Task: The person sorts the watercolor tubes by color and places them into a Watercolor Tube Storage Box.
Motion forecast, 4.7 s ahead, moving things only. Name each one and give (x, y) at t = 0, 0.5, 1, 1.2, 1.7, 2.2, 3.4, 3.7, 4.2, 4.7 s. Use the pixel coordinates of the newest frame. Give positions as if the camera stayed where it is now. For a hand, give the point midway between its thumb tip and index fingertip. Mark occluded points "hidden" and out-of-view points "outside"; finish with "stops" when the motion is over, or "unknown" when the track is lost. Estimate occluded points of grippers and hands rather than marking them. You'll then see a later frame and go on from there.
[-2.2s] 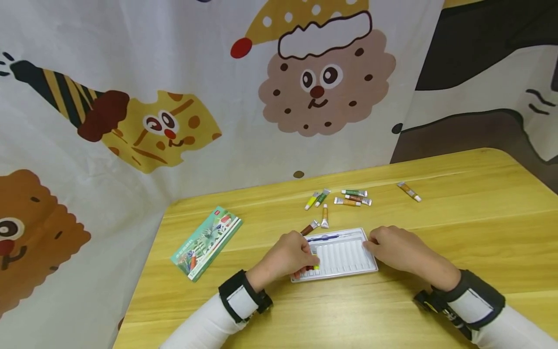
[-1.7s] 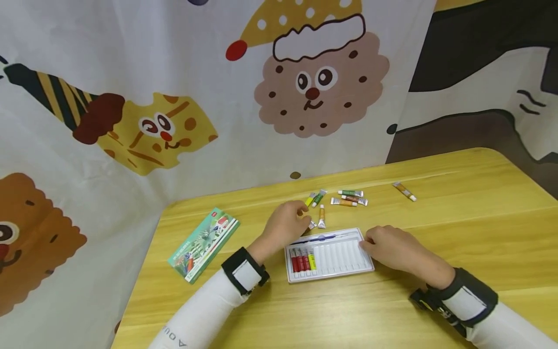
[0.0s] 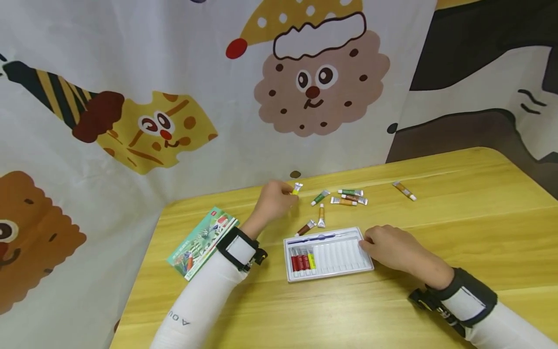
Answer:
yellow watercolor tube: (296, 191) (305, 221) (307, 248) (311, 252) (315, 255) (317, 256) stops
left hand: (299, 195) (308, 230) (307, 259) (310, 264) (317, 266) (320, 266) (320, 268) (320, 268) (318, 265) (312, 221)

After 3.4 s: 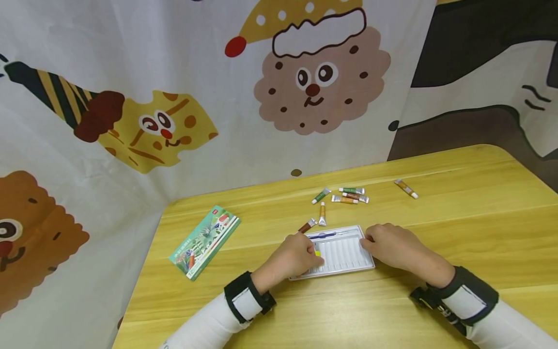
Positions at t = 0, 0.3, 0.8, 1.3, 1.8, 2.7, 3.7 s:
dark brown watercolor tube: (306, 227) (306, 227) (306, 227) (306, 227) (310, 223) (288, 226) (310, 236)
left hand: (321, 266) (320, 266) (318, 263) (312, 219) (312, 216) (294, 231) (314, 241)

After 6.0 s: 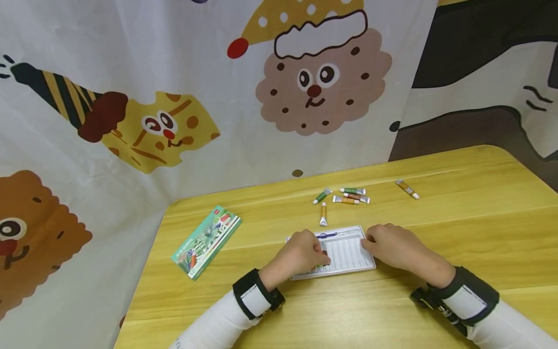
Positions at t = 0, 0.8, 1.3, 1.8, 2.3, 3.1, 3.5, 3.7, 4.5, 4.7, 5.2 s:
reddish-brown watercolor tube: (355, 197) (355, 197) (354, 196) (356, 198) (347, 204) (326, 226) (327, 229) (330, 230) (333, 255) stops
left hand: (328, 265) (327, 263) (320, 252) (305, 234) (309, 226) (332, 237) (318, 234) (298, 247) (290, 266) stops
right hand: (371, 249) (374, 214) (368, 201) (372, 202) (364, 206) (328, 227) (330, 229) (333, 232) (331, 251) stops

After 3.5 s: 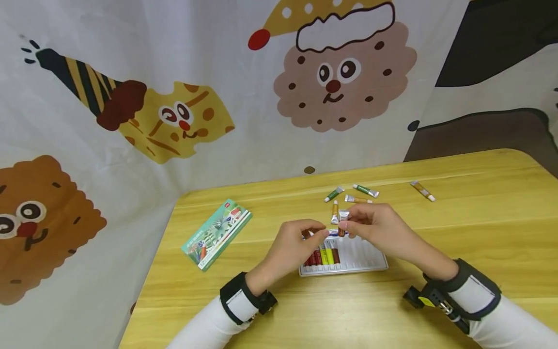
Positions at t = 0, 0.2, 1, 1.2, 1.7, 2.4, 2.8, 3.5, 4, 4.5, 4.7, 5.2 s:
reddish-brown watercolor tube: (342, 228) (345, 229) (346, 254) stops
left hand: (332, 233) (310, 245) (301, 263) stops
right hand: (344, 228) (347, 231) (344, 250) (343, 252) (343, 254) (347, 256) (347, 260) (348, 264) (349, 263) (348, 261) (355, 239) (396, 197)

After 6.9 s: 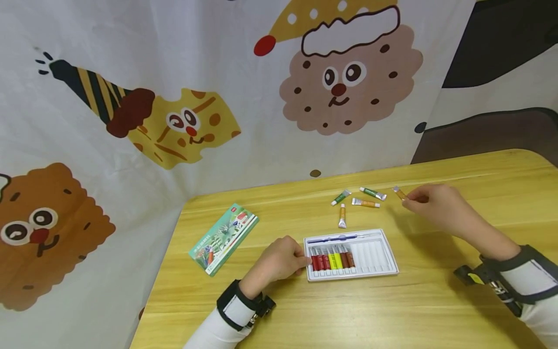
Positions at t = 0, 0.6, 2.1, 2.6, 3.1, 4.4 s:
ochre watercolor tube: (402, 196) (375, 217) (354, 252) (355, 253) (355, 254) (356, 258)
right hand: (409, 204) (379, 228) (358, 262) (359, 264) (360, 265) (360, 255)

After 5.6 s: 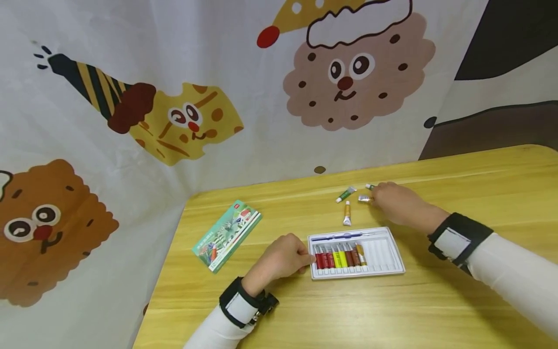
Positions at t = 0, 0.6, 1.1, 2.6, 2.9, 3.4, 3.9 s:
orange-yellow watercolor tube: (368, 199) (379, 206) (368, 234) (366, 252) (366, 253) (366, 252) (368, 256)
right hand: (378, 206) (381, 214) (371, 239) (371, 263) (372, 264) (371, 261) (364, 228)

